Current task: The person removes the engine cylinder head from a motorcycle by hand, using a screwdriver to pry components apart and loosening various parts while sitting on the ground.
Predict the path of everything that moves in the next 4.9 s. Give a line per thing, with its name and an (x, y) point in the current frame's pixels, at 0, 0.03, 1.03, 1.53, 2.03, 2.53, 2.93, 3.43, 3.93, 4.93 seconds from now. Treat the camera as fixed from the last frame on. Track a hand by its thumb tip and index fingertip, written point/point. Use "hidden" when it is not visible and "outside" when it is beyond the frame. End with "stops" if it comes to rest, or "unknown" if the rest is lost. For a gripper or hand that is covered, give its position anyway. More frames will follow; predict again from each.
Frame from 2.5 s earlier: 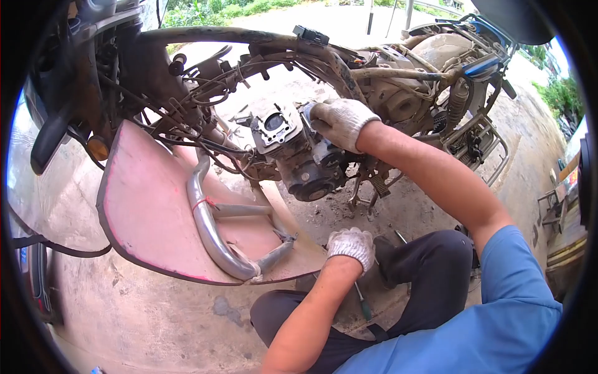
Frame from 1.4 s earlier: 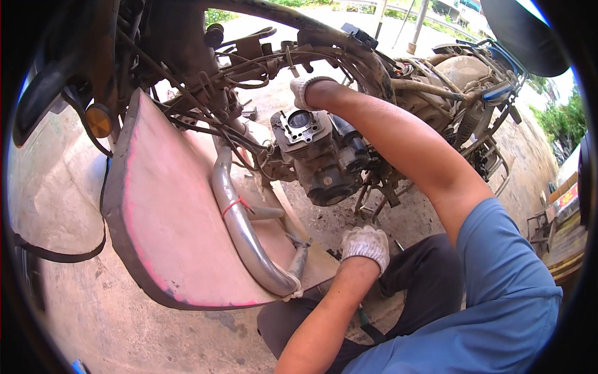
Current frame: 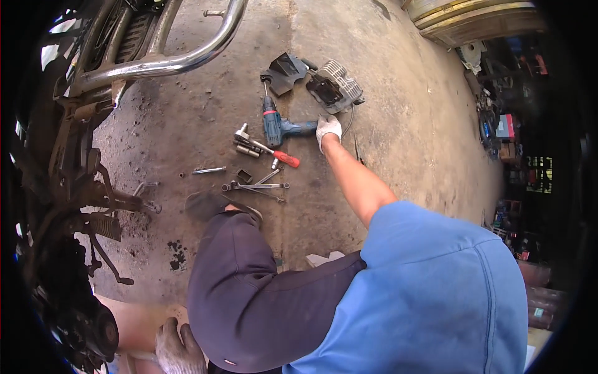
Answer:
right hand: (320, 113)/(321, 114) (319, 115)/(320, 116) (303, 103)/(302, 104) (313, 95)/(309, 94) (321, 102)/(319, 106) (324, 107)/(321, 110) (319, 104)/(318, 107) (324, 104)/(322, 110) (322, 102)/(322, 112) (339, 47)/(315, 53)

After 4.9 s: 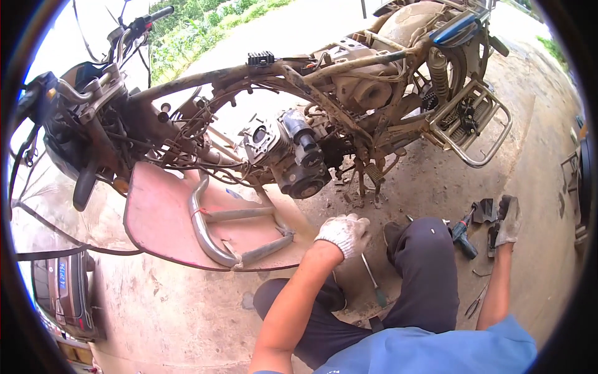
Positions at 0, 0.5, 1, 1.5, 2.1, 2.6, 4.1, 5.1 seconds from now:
left hand: (369, 233)/(362, 227) (352, 204)/(344, 199) (355, 205)/(347, 199) (344, 204)/(346, 198) (345, 206)/(346, 201) (343, 211)/(344, 207) (345, 213)/(348, 207) (341, 218)/(341, 211)
right hand: (513, 200)/(503, 198) (340, 194)/(335, 184) (268, 130)/(265, 131) (252, 133)/(252, 130) (266, 145)/(266, 133) (264, 135)/(266, 128) (250, 143)/(231, 130) (281, 142)/(272, 137)

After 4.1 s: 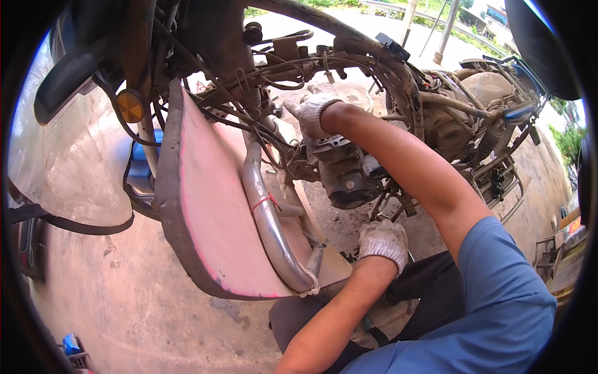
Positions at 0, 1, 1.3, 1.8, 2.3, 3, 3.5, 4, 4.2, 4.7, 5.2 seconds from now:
small silver wrench: hidden hidden hidden hidden hidden (421, 291) (421, 291) (421, 291) (414, 292) (411, 274) (400, 224)
left hand: (395, 238)/(394, 231) (395, 243)/(392, 235) (423, 225)/(417, 205) (401, 235)/(398, 214) (391, 267)/(376, 258) (349, 274)/(343, 266) (345, 271)/(338, 263) (334, 272)/(332, 262) (355, 273)/(350, 262) (405, 254)/(393, 250) (360, 173)/(363, 174)
right hand: (308, 127)/(286, 101) (367, 144)/(357, 133) (416, 201)/(397, 202) (414, 235)/(412, 211) (485, 209)/(480, 196) (413, 321)/(411, 321) (414, 300)/(414, 301) (415, 305)/(414, 306) (414, 300)/(412, 302) (450, 283)/(447, 280) (383, 236)/(374, 200)

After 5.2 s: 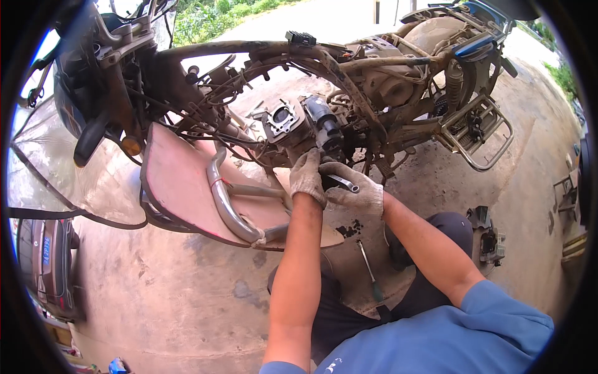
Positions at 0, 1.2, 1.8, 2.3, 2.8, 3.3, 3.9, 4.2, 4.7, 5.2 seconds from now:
small silver wrench: (342, 182) hidden hidden hidden hidden (307, 144) (302, 147) (296, 155) stops
left hand: (313, 149)/(319, 149) (276, 158)/(270, 161) (280, 157)/(276, 155) (287, 157)/(284, 157) (286, 158)/(287, 155) (282, 157)/(287, 156) (279, 157)/(283, 152) (270, 165)/(276, 162) (289, 150)/(294, 138) (286, 151)/(295, 141)
right hand: (329, 196)/(322, 168) (256, 187)/(255, 173) (263, 170)/(255, 164) (274, 173)/(263, 168) (284, 165)/(288, 172) (315, 143)/(320, 150) (309, 147)/(315, 157) (301, 162)/(300, 166) (287, 171)/(295, 169) (274, 160)/(269, 165)

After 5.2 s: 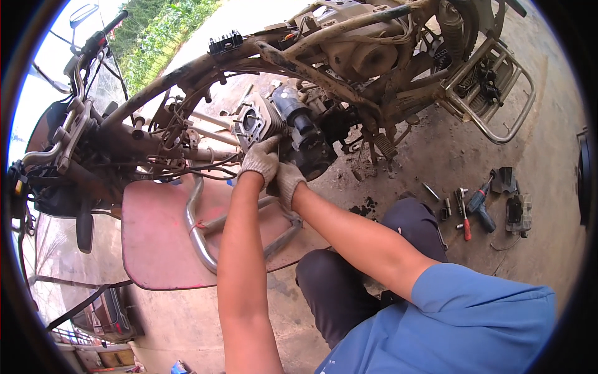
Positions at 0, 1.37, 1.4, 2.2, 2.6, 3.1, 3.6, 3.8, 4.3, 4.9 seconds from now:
small silver wrench: (279, 154) (296, 124) (294, 128) (288, 147) (289, 156) (293, 120) (272, 169) (277, 170) (280, 146) (271, 135)
left hand: (267, 155)/(276, 139) (288, 156)/(281, 135) (288, 156)/(281, 136) (281, 151)/(281, 136) (281, 150)/(283, 134) (281, 147)/(280, 133) (268, 162)/(267, 156) (273, 160)/(267, 157) (270, 151)/(268, 148) (271, 152)/(270, 150)
right hand: (261, 163)/(258, 169) (306, 116)/(304, 113) (306, 123)/(304, 118) (290, 178)/(296, 153) (288, 178)/(291, 171) (301, 101)/(304, 104) (277, 191)/(280, 183) (276, 192)/(279, 186) (284, 143)/(286, 141) (293, 127)/(286, 127)

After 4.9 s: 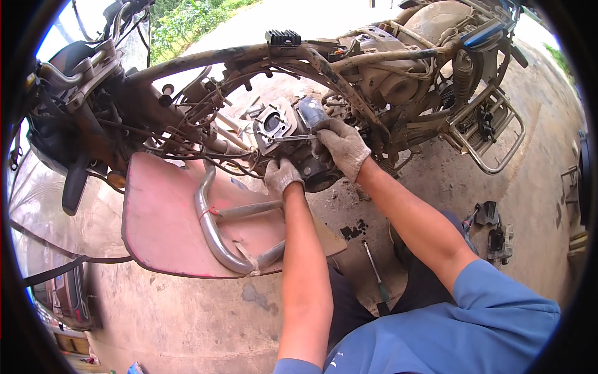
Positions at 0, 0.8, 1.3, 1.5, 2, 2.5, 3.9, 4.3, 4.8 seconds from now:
right hand: (321, 134)/(313, 133) (356, 206)/(356, 200) (355, 214)/(352, 211) (352, 216)/(349, 213) (351, 218)/(348, 214) (349, 220)/(347, 217) (343, 232)/(339, 227) stops

